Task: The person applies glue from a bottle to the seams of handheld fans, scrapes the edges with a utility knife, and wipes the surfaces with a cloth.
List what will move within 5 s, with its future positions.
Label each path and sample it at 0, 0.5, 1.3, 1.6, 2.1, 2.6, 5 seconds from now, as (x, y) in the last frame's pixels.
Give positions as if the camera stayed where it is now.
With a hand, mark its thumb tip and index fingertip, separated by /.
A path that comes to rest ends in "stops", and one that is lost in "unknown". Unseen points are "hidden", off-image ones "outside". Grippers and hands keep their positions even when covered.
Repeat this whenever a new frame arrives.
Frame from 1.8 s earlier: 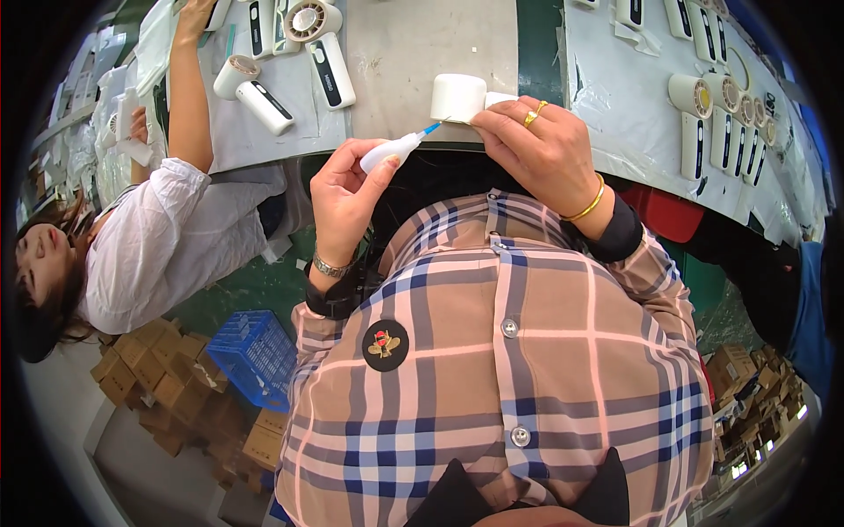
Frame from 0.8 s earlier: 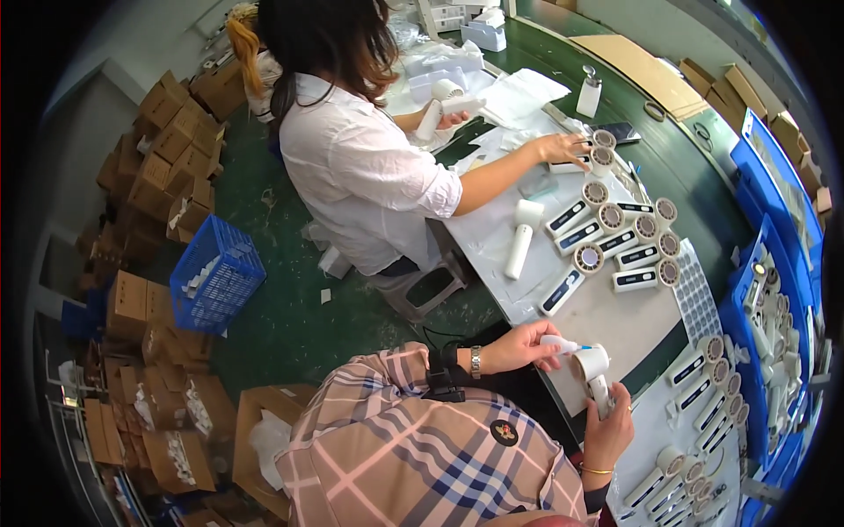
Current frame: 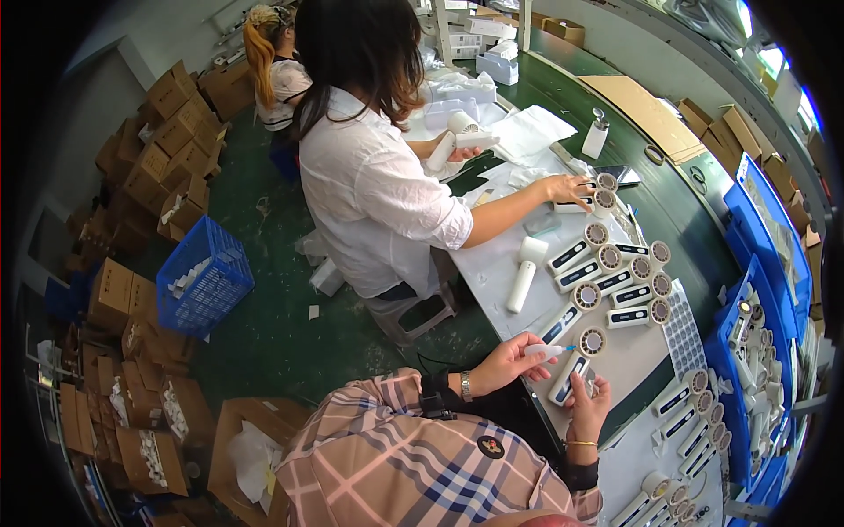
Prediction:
utility knife blade with wrapped grip: (592, 386) (590, 371) (625, 397) (626, 392) (624, 394) (635, 391) hidden
white handheld fan: (578, 365) (581, 348) stops
left hand: (542, 354)/(547, 350) (546, 349)/(549, 340) (550, 372)/(544, 368) (551, 369)/(545, 365) (552, 359)/(552, 352) (553, 349)/(555, 334) unknown
right hand: (575, 375)/(587, 375) (579, 361)/(589, 363) (632, 386)/(628, 380) (633, 385)/(629, 378) (636, 383)/(632, 373) (651, 377)/(647, 371) unknown

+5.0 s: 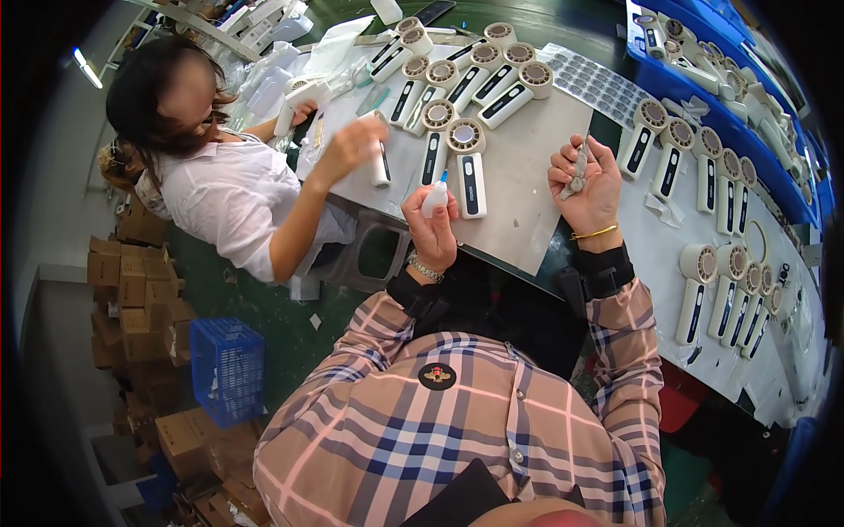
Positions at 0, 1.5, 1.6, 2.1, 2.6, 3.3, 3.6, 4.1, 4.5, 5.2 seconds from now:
white glue bottle with blue tip: hidden (433, 202) (433, 201) (432, 202) (428, 200) (425, 201) (422, 202) (426, 202) (436, 204) (463, 215)
utility knife blade with wrapped grip: hidden (576, 173) (574, 174) (571, 174) (568, 171) (541, 177) (538, 175) (540, 175) (537, 172) (533, 170)

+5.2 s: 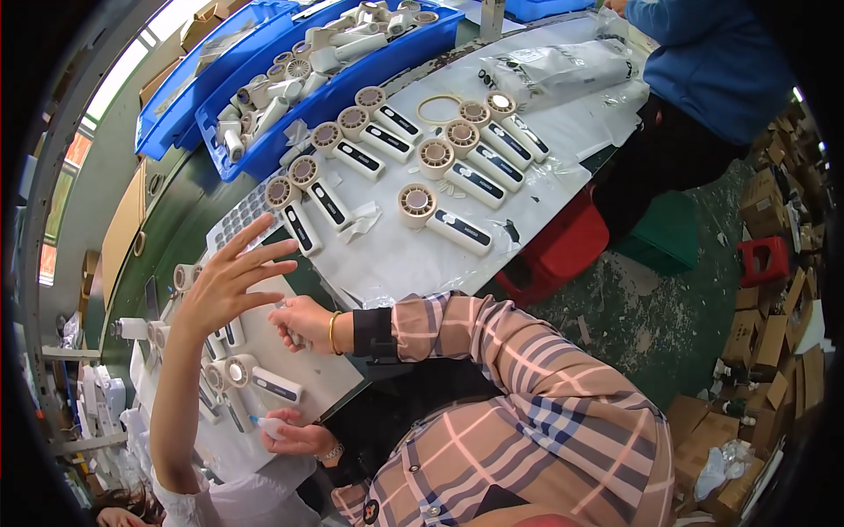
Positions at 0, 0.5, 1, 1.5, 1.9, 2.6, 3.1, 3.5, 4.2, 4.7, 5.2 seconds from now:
white glue bottle with blue tip: (273, 427) (271, 426) (273, 426) (274, 426) (279, 426) (281, 426) (302, 401) (281, 403) (271, 406) (257, 408) (266, 377)
utility knife blade with wrapped grip: (289, 324) (293, 326) (289, 322) (291, 321) (293, 322) (295, 319) (296, 314) (290, 250) (310, 223) (297, 307) (312, 298)
white handheld fan: (293, 216) (293, 216) (293, 216) (293, 216) (293, 216) (293, 216) (293, 216) (293, 216) (293, 212) (286, 353) (303, 352)
left hand: (274, 301)/(288, 270) (287, 298)/(302, 267) (300, 405)/(285, 392) (282, 420)/(271, 416) (282, 426)/(271, 422) (286, 425)/(272, 421) (308, 404)/(297, 397) (287, 404)/(277, 398) (276, 408)/(268, 403) (264, 411)/(254, 405) (269, 382)/(267, 374)
right hand: (271, 316)/(277, 319) (270, 315)/(279, 319) (273, 319)/(277, 321) (271, 316)/(279, 319) (275, 318)/(282, 319) (277, 315)/(279, 317) (274, 305)/(278, 307) (273, 263)/(282, 263) (299, 236)/(315, 223) (306, 337)/(308, 318) (319, 327)/(319, 304)

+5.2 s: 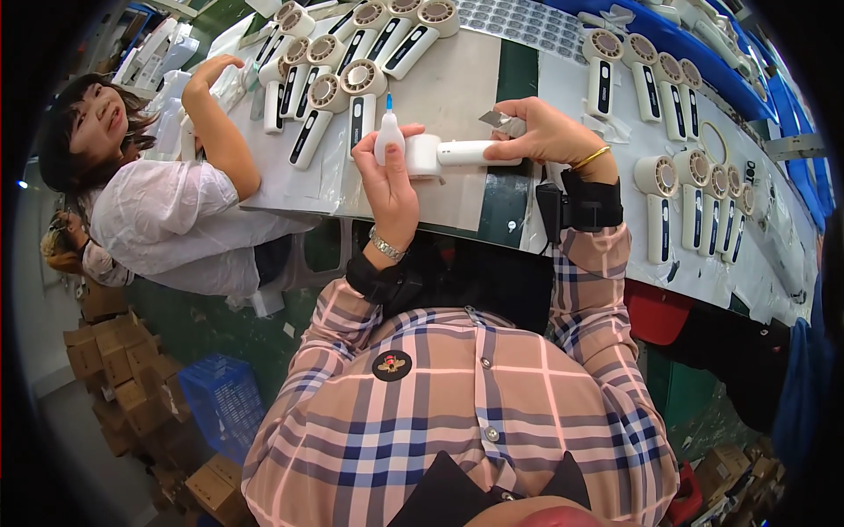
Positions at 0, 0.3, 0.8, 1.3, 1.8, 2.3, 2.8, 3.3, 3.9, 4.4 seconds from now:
white glue bottle with blue tip: (389, 137) (400, 135) (404, 135) (406, 137) (406, 137) (407, 138) (370, 141) (366, 105) (360, 78) (372, 80)
utility knife blade with wrapped grip: (504, 124) (475, 97) (473, 135) (473, 139) (472, 139) (468, 144) (444, 138) (491, 83) (497, 92) (496, 92)
white handheld fan: (455, 154) (462, 160) (457, 163) (456, 164) (456, 163) (454, 167) (430, 175) (470, 166) stops
left hand: (391, 144)/(390, 136) (402, 142)/(403, 135) (409, 142)/(404, 136) (413, 144)/(407, 138) (413, 142)/(406, 136) (413, 145)/(406, 139) (391, 156)/(374, 145) (373, 108)/(374, 97) (359, 76)/(374, 82) (363, 78)/(379, 86)
right hand: (487, 151)/(498, 133) (477, 105)/(477, 101) (460, 143)/(456, 134) (461, 145)/(456, 138) (461, 146)/(458, 137) (457, 148)/(452, 138) (449, 149)/(443, 144) (477, 80)/(479, 77) (482, 86)/(484, 84) (478, 86)/(478, 80)

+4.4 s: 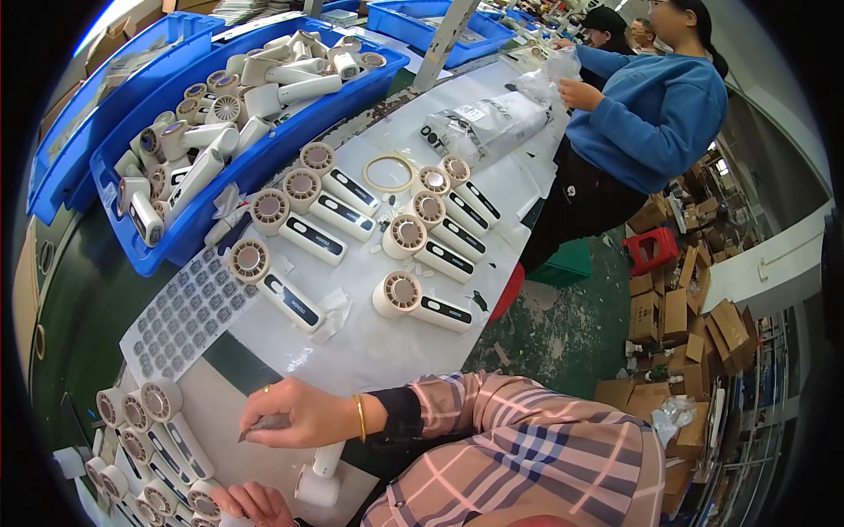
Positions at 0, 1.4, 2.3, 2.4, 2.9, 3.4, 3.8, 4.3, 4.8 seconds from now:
white glue bottle with blue tip: (235, 522) (260, 518) (256, 515) (256, 514) (231, 488) (235, 470) (269, 478) (282, 489) (284, 472)
utility knife blade with wrapped grip: (266, 423) (261, 421) (263, 424) (262, 423) hidden hidden hidden (343, 463) (339, 464)
white handheld fan: (323, 470) (323, 470) (323, 470) (323, 470) (323, 470) (323, 470) (323, 470) (323, 470) (346, 476)
left hand: outside/(239, 516) (257, 517)/(259, 504) (249, 514)/(251, 499) (247, 513)/(252, 498) (223, 492)/(230, 470) (237, 475)/(227, 456) (278, 485)/(266, 471) (291, 496)/(278, 484) (293, 479)/(282, 468)
right hand: (258, 439)/(250, 431) (257, 439)/(248, 431) (260, 440)/(252, 431) (260, 440)/(251, 433) (269, 436)/(268, 430) (291, 421)/(292, 413) (339, 433)/(337, 431) (346, 460)/(337, 462) unknown

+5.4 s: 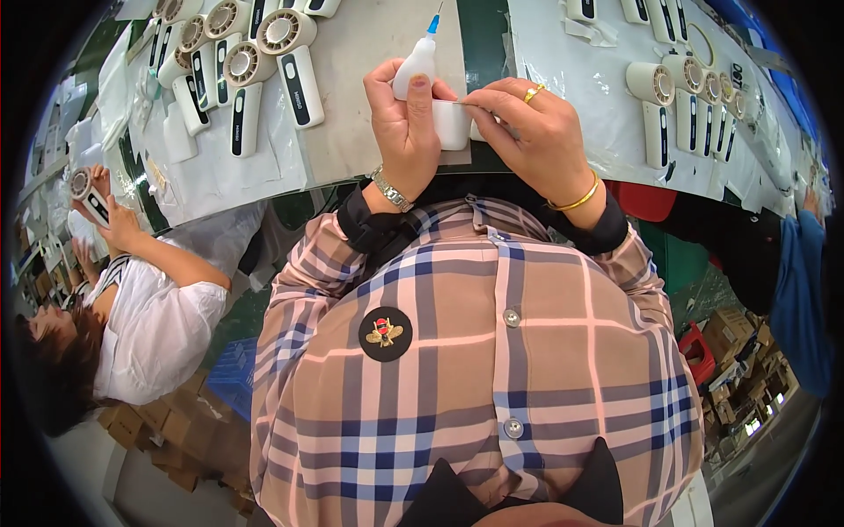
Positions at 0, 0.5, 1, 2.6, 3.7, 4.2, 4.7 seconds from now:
white glue bottle with blue tip: (415, 67) (420, 69) (379, 124) (376, 131) hidden (406, 65) (405, 65)
utility knife blade with wrapped grip: (471, 107) (468, 106) (458, 102) (457, 102) (585, 58) (505, 140) (517, 105)
white handheld fan: (467, 126) (466, 127) (486, 132) (486, 132) (486, 132) (467, 128) (467, 129)
small white cloth: (589, 33) (589, 33) (589, 33) (589, 33) (598, 43) (449, 112) (486, 91)
left hand: (421, 78)/(414, 67) (429, 81)/(416, 68) (381, 136)/(371, 110) (376, 141)/(368, 123) unknown
right hand: (480, 110)/(476, 101) (478, 110)/(473, 102) (480, 108)/(477, 102) (477, 108)/(477, 102) (578, 55)/(592, 37) (491, 141)/(479, 110) (521, 117)/(520, 83)

